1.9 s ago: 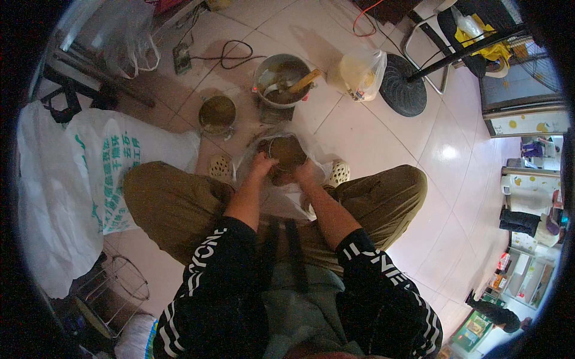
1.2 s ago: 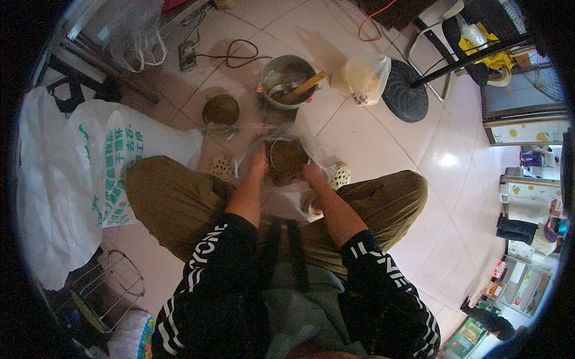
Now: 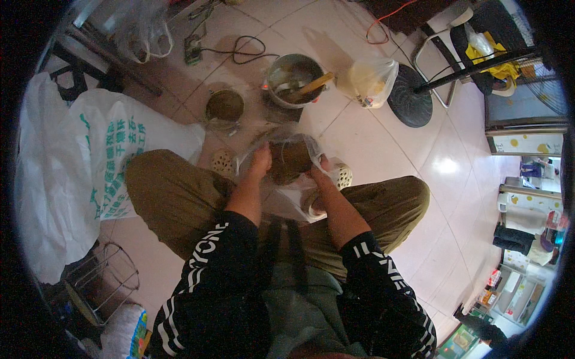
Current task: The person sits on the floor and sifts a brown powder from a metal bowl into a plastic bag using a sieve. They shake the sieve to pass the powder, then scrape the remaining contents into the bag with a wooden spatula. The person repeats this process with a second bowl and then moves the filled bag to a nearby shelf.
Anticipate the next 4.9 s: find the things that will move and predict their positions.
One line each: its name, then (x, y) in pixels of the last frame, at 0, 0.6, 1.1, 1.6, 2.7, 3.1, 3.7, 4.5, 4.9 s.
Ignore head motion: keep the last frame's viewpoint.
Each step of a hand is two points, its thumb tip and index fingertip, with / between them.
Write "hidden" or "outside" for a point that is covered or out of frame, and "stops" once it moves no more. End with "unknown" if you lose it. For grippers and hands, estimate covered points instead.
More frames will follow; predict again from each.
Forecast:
round metal sieve: (297, 156) (292, 158) (296, 158) (296, 162) (291, 159) (300, 157) (285, 156) (296, 160) (297, 156)

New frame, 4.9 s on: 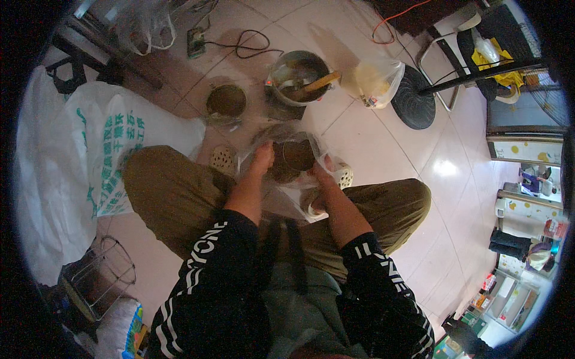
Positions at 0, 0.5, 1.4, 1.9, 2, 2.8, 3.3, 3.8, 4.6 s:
round metal sieve: (298, 154) (297, 157) (294, 155) (292, 162) (291, 154) (285, 159) (289, 159) (291, 152) (290, 160)

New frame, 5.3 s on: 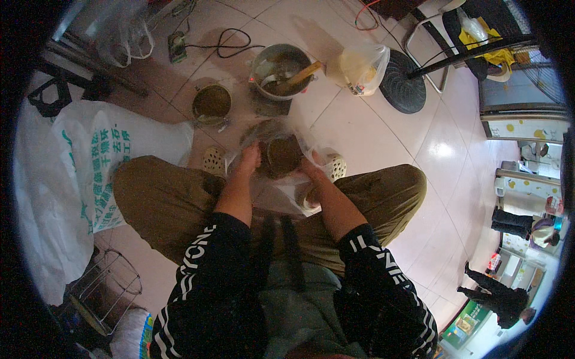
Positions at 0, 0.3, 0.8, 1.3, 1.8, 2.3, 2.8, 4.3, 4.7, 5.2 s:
round metal sieve: (285, 153) (293, 154) (285, 156) (292, 154) (288, 159) (286, 158) (271, 153) stops
clear plastic bag of brown powder: (279, 173) (285, 175) (281, 176) (283, 175) (284, 177) (285, 171) (269, 164) (270, 172) stops
left hand: (257, 140)/(259, 150) (263, 141)/(264, 152) (260, 140)/(260, 151) (259, 140)/(261, 152) (266, 141)/(265, 154) (283, 155)/(276, 150) (273, 140)/(270, 136) (263, 154)/(260, 150) stops
right hand: (294, 170)/(296, 160) (300, 173)/(301, 164) (295, 171)/(296, 162) (297, 171)/(297, 161) (301, 173)/(301, 164) (297, 173)/(298, 164) (301, 155)/(302, 146) (286, 150)/(281, 146) (292, 140)/(282, 144) (291, 141)/(289, 141)

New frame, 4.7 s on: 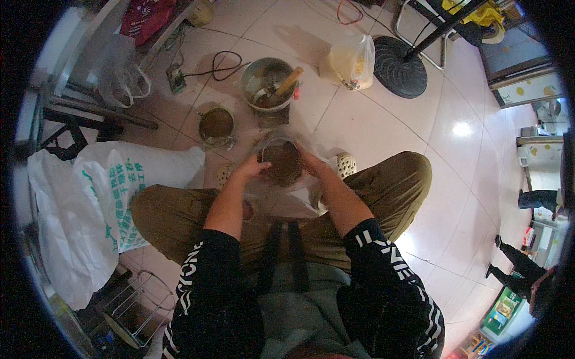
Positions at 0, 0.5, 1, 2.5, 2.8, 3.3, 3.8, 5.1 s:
round metal sieve: (279, 158) (280, 160) (276, 162) (201, 125) (206, 122) (210, 122) (216, 123) (187, 115)
clear plastic bag of brown powder: (282, 178) (281, 178) (280, 179) (281, 155) (284, 155) (288, 154) (290, 154) (290, 163)
left hand: (271, 164)/(267, 160) (270, 165)/(268, 163) (256, 162)/(257, 165) (199, 138)/(190, 131) (205, 135)/(195, 129) (210, 138)/(198, 132) (212, 138)/(203, 131) (180, 127)/(182, 128)
right hand: (293, 145)/(286, 150) (293, 146)/(292, 146) (300, 144)/(310, 143) (329, 145)/(323, 130) stops

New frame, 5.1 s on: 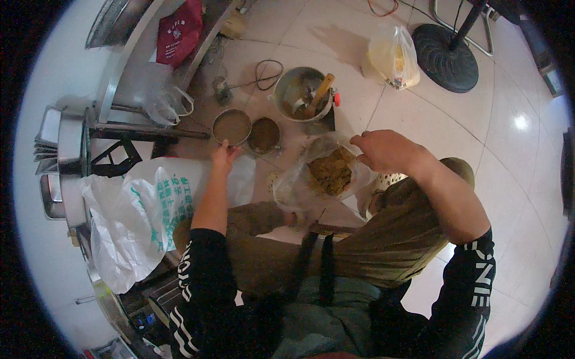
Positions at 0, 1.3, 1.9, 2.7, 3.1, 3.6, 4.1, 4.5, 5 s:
round metal sieve: (232, 127) (319, 160) (319, 158) (323, 156) (317, 150) (328, 160) (334, 167) (337, 164) (332, 163)
clear plastic bag of brown powder: (323, 177) (328, 180) (308, 187) (313, 184) (315, 183) (316, 186) (317, 181) (324, 178) (323, 180)
left hand: (226, 140)/(228, 140) (302, 162)/(299, 163) (303, 158)/(301, 164) (305, 156)/(306, 160) (304, 158)/(310, 160) (312, 166)/(311, 161) (316, 168)/(310, 163) (319, 159)/(317, 157) (318, 169)/(316, 164)
right hand: (365, 159)/(359, 144) (358, 169)/(356, 141) (326, 160)/(322, 152) (335, 149)/(332, 139) (343, 154)/(339, 148) (338, 151)/(334, 146) (346, 150)/(344, 143) (360, 148)/(359, 141) (361, 146)/(357, 130)

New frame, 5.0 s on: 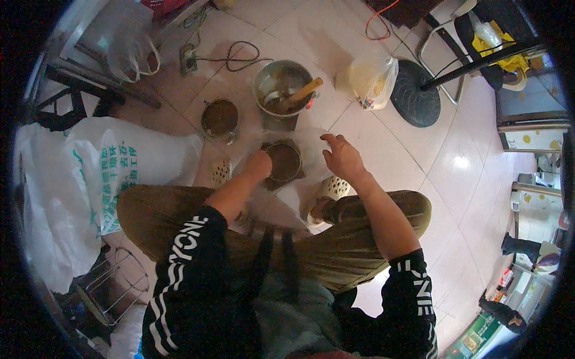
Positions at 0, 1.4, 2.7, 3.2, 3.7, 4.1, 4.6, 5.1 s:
round metal sieve: (282, 162) (269, 158) stops
clear plastic bag of brown powder: (280, 178) (281, 162) stops
wooden-handled spatula brush: (305, 91) (311, 78) (303, 106) (304, 78) (306, 91) (308, 104) (295, 80) (289, 86)
metal grinder pot: (283, 88) (293, 90) (295, 90) (295, 91) (295, 89) (295, 90) (299, 92) (294, 89)
left hand: (267, 165)/(265, 159) (270, 89)/(270, 84) (271, 85)/(274, 83) (271, 88)/(272, 83) (268, 85)/(272, 81) (269, 84)/(272, 83) (275, 88)/(278, 84) (267, 88)/(270, 83)
right hand: (326, 153)/(325, 137) (310, 69)/(320, 70) (302, 111)/(302, 105) (309, 86)/(303, 75) (310, 102)/(301, 88) (317, 114)/(308, 102) (294, 89)/(294, 81) (300, 93)/(291, 88)

